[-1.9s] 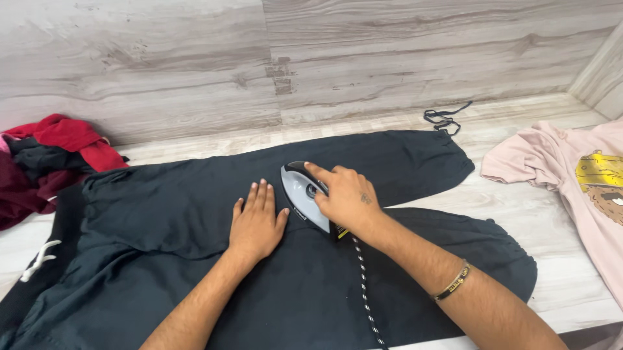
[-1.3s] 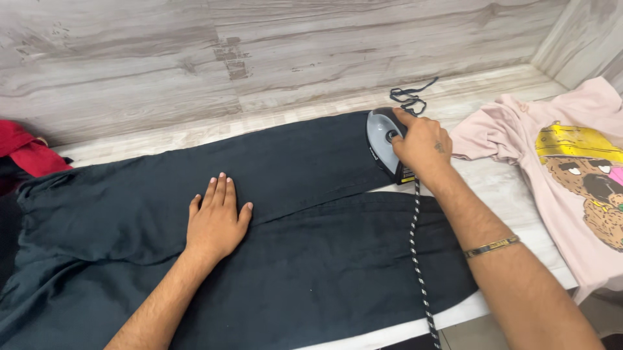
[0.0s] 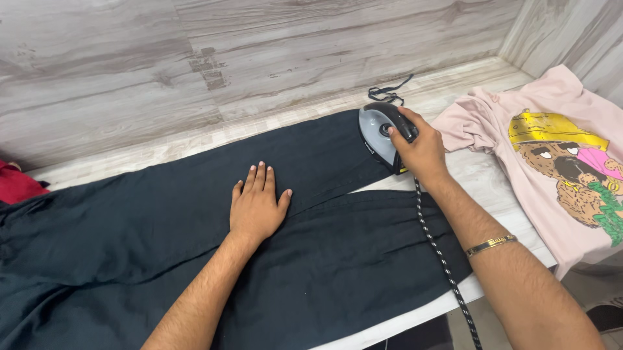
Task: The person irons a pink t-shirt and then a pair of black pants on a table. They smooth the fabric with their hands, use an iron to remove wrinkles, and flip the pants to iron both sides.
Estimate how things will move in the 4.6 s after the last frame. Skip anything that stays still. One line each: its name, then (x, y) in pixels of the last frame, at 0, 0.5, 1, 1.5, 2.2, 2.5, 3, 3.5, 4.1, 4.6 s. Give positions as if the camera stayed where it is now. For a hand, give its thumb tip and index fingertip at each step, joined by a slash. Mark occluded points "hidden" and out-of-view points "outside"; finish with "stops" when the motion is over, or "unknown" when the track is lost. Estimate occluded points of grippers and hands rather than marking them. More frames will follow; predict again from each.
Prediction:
grey and black iron: (386, 136) (392, 140) (390, 127) (409, 145) (363, 153) (390, 131) (388, 134) (392, 124) (492, 157) (491, 173)
left hand: (287, 192)/(267, 169) (287, 191)/(267, 168) (288, 193)/(269, 169) (288, 193)/(269, 168) (287, 193)/(268, 169) (288, 192)/(268, 168) (285, 193)/(267, 169) (286, 193)/(268, 168) (278, 191)/(263, 170) (273, 187)/(260, 163)
right hand: (389, 128)/(399, 106) (396, 137)/(405, 112) (394, 120)/(403, 98) (415, 142)/(427, 117) (370, 148)/(378, 123) (394, 126)/(405, 103) (392, 121)/(393, 124) (404, 132)/(401, 122) (498, 228)/(516, 192) (480, 234)/(498, 215)

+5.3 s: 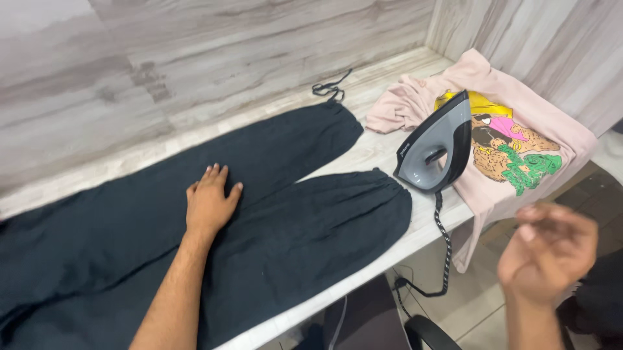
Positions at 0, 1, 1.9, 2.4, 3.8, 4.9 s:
black pants: (175, 248) (165, 253) (179, 239) (192, 242) (152, 287) (176, 245)
left hand: (238, 184)/(223, 165) outside outside outside outside (117, 234)/(110, 216)
right hand: (526, 228)/(551, 218) (283, 329)/(280, 316) (270, 252)/(280, 228) (250, 222)/(265, 208) (270, 156)/(278, 151) (279, 122)/(298, 104)

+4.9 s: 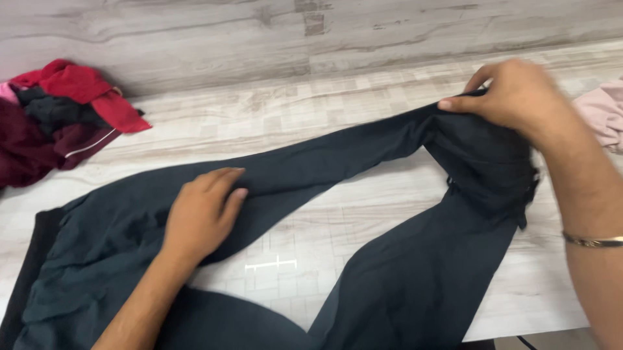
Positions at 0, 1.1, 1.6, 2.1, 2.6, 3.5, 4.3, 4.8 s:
black pants: (277, 209) (277, 231) (283, 240) (270, 228) (257, 204) (252, 229) (265, 252) (286, 226)
left hand: (241, 192)/(238, 170) (264, 265)/(280, 226) (185, 199)/(165, 182) (152, 185)/(122, 169) (170, 149)/(143, 132) (207, 196)/(199, 179) (235, 233)/(239, 194) (221, 205)/(213, 198)
right hand: (444, 110)/(475, 91) (394, 127)/(409, 105) (398, 120)/(416, 96) (406, 123)/(413, 103) (407, 110)/(415, 95) (404, 85)/(410, 86) (508, 226)/(507, 212) outside

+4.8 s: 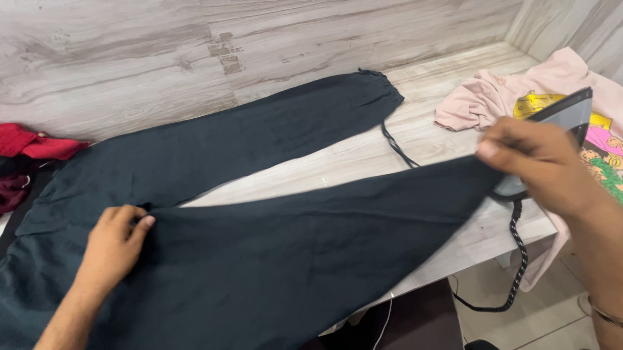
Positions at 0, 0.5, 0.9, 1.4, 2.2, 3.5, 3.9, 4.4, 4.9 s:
grey and black iron: (555, 122) (555, 122) (555, 122) (555, 122) (555, 122) (555, 122) (525, 152) (503, 180) (361, 244)
black pants: (209, 219) (229, 194) (224, 205) (215, 205) (208, 207) stops
left hand: (152, 220)/(144, 215) (176, 190)/(161, 174) (209, 219)/(186, 190) (149, 226)/(113, 203) (79, 247)/(62, 228) (205, 242)/(189, 218) (291, 221)/(276, 192) (297, 225)/(274, 193) (294, 225)/(270, 193)
right hand: (482, 150)/(479, 156) (401, 116)/(419, 100) (345, 185)/(354, 156) (360, 171)/(380, 140) (291, 204)/(297, 172) (483, 169)/(509, 157) (522, 163)/(533, 165) (515, 168)/(510, 137) (371, 230)/(350, 185)

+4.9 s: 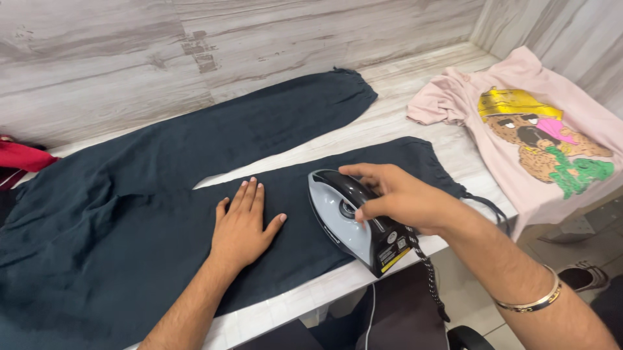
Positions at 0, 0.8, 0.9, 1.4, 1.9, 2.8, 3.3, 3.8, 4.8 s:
grey and black iron: (357, 219) (340, 214) (341, 214) (372, 203) (401, 200) (447, 186) (418, 196) (432, 184) (449, 223)
left hand: (282, 216)/(258, 186) (280, 218)/(256, 184) (282, 218)/(258, 185) (278, 214)/(253, 181) (275, 217)/(253, 183) (344, 201)/(321, 170) (346, 199)/(325, 172) (331, 194)/(305, 165) (331, 195)/(302, 167)
right hand: (360, 215)/(338, 174) (333, 199)/(333, 166) (337, 199)/(336, 165) (362, 188)/(362, 156) (393, 187)/(392, 157) (427, 172)/(423, 145) (389, 196)/(387, 155) (431, 179)/(406, 152) (468, 211)/(412, 196)

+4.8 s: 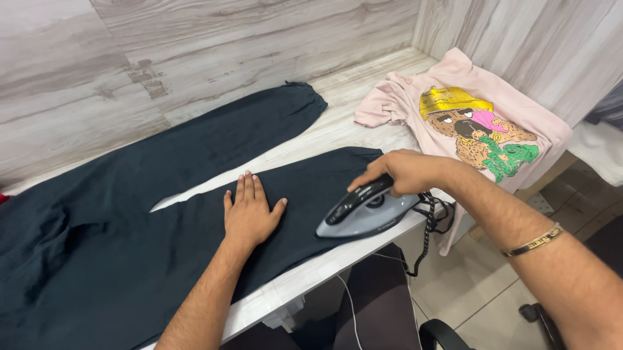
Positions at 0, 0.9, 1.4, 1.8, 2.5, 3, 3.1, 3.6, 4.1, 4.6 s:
grey and black iron: (368, 210) (367, 164) (340, 199) (344, 191) (324, 195) (209, 255) (186, 263) (204, 246) (228, 240) (125, 295)
left hand: (282, 200)/(252, 177) (284, 203)/(254, 178) (285, 201)/(254, 177) (285, 199)/(255, 175) (260, 176)/(256, 166) (143, 250)/(139, 234) (127, 264)/(125, 246) (204, 232)/(191, 207) (229, 233)/(218, 202) (105, 283)/(82, 260)
right hand: (398, 197)/(348, 191) (368, 155)/(367, 129) (344, 206)/(338, 162) (349, 190)/(351, 162) (326, 189)/(336, 159) (207, 260)/(210, 219) (180, 272)/(183, 231) (207, 247)/(210, 211) (227, 244)/(231, 203) (147, 275)/(129, 234)

